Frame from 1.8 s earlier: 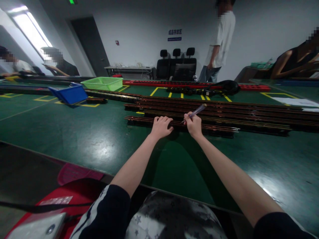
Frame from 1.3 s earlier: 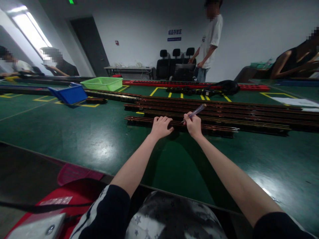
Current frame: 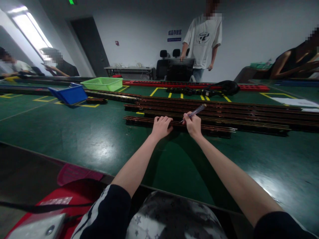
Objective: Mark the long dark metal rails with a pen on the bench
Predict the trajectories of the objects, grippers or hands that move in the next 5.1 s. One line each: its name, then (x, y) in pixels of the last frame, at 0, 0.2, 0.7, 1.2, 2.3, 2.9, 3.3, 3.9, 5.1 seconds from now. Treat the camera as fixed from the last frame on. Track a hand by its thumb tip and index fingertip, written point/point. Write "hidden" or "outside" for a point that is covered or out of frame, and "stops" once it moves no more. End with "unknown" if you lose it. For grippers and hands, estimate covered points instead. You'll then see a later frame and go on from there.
long dark metal rail: (175, 126) (173, 126) (170, 125) (167, 125) stops
left hand: (171, 126)/(172, 121) (170, 126)/(173, 121) (167, 126)/(173, 121) (165, 127)/(172, 121) (171, 126)/(171, 121) (174, 127)/(170, 121) (175, 126)/(170, 122) (173, 126)/(171, 122) (172, 126)/(172, 120)

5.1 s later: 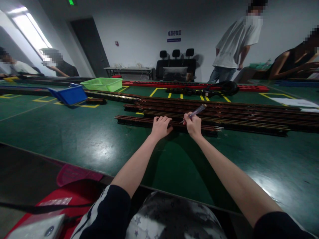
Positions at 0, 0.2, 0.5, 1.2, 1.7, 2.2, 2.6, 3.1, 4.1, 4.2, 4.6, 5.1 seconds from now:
long dark metal rail: (165, 125) (164, 125) (161, 124) (158, 124) (158, 124) (157, 124) (157, 124) (157, 124) (157, 124) stops
left hand: (171, 126)/(172, 120) (170, 126)/(172, 120) (168, 125)/(172, 120) (165, 126)/(172, 121) (164, 125)/(171, 121) (168, 125)/(171, 121) (173, 127)/(172, 120) (174, 127)/(172, 121) (173, 126)/(172, 121) stops

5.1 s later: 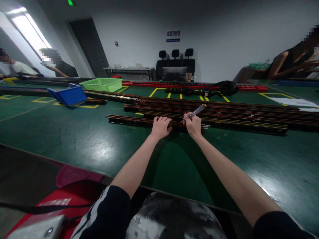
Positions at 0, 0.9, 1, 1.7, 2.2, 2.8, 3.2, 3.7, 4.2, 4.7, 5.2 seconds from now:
long dark metal rail: (155, 123) (150, 123) (149, 123) (149, 123) (149, 123) (149, 123) (149, 123) (149, 123) (148, 123) (147, 122) (143, 122)
left hand: (171, 126)/(172, 121) (166, 125)/(171, 121) (165, 125)/(171, 121) (164, 125)/(170, 121) (169, 127)/(171, 121) (172, 127)/(172, 121) (173, 127)/(171, 122) (172, 126)/(171, 122) (171, 126)/(171, 121) (169, 126)/(171, 121) (167, 125)/(171, 120)

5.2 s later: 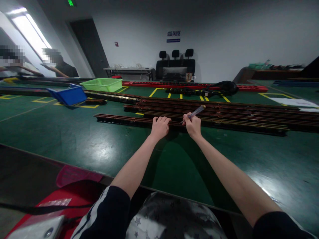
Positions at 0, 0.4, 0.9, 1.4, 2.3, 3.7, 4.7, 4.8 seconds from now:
translucent purple pen: (196, 112) (196, 112) (196, 112) (196, 112) (196, 112) (203, 113) (197, 122) (191, 124)
long dark metal rail: (144, 122) (142, 122) (142, 122) (142, 122) (142, 122) (142, 122) (147, 122) (152, 123)
left hand: (167, 125)/(171, 121) (164, 125)/(171, 120) (164, 125)/(171, 121) (170, 126)/(171, 121) (173, 127)/(171, 121) (168, 125)/(165, 119) (161, 124)/(160, 119) (166, 125)/(164, 120)
right hand: (184, 114)/(184, 120) (185, 113)/(184, 120) (185, 113)/(184, 120) (185, 114)/(184, 121) (185, 114)/(185, 121) (193, 113)/(191, 120) (191, 116)/(189, 117) (186, 117)/(184, 118)

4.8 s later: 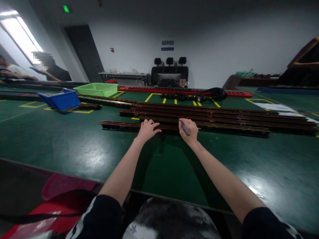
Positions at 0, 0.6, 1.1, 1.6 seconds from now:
translucent purple pen: (185, 128) (180, 130) (203, 128) (204, 128)
long dark metal rail: (147, 127) (166, 131) (187, 132) (188, 131)
left hand: (161, 129)/(159, 124) (170, 132)/(173, 125) (161, 128)/(158, 120) (161, 127)/(158, 119)
right hand: (180, 122)/(178, 122) (180, 125)/(180, 127) (202, 124)/(202, 125) (202, 124)/(202, 125)

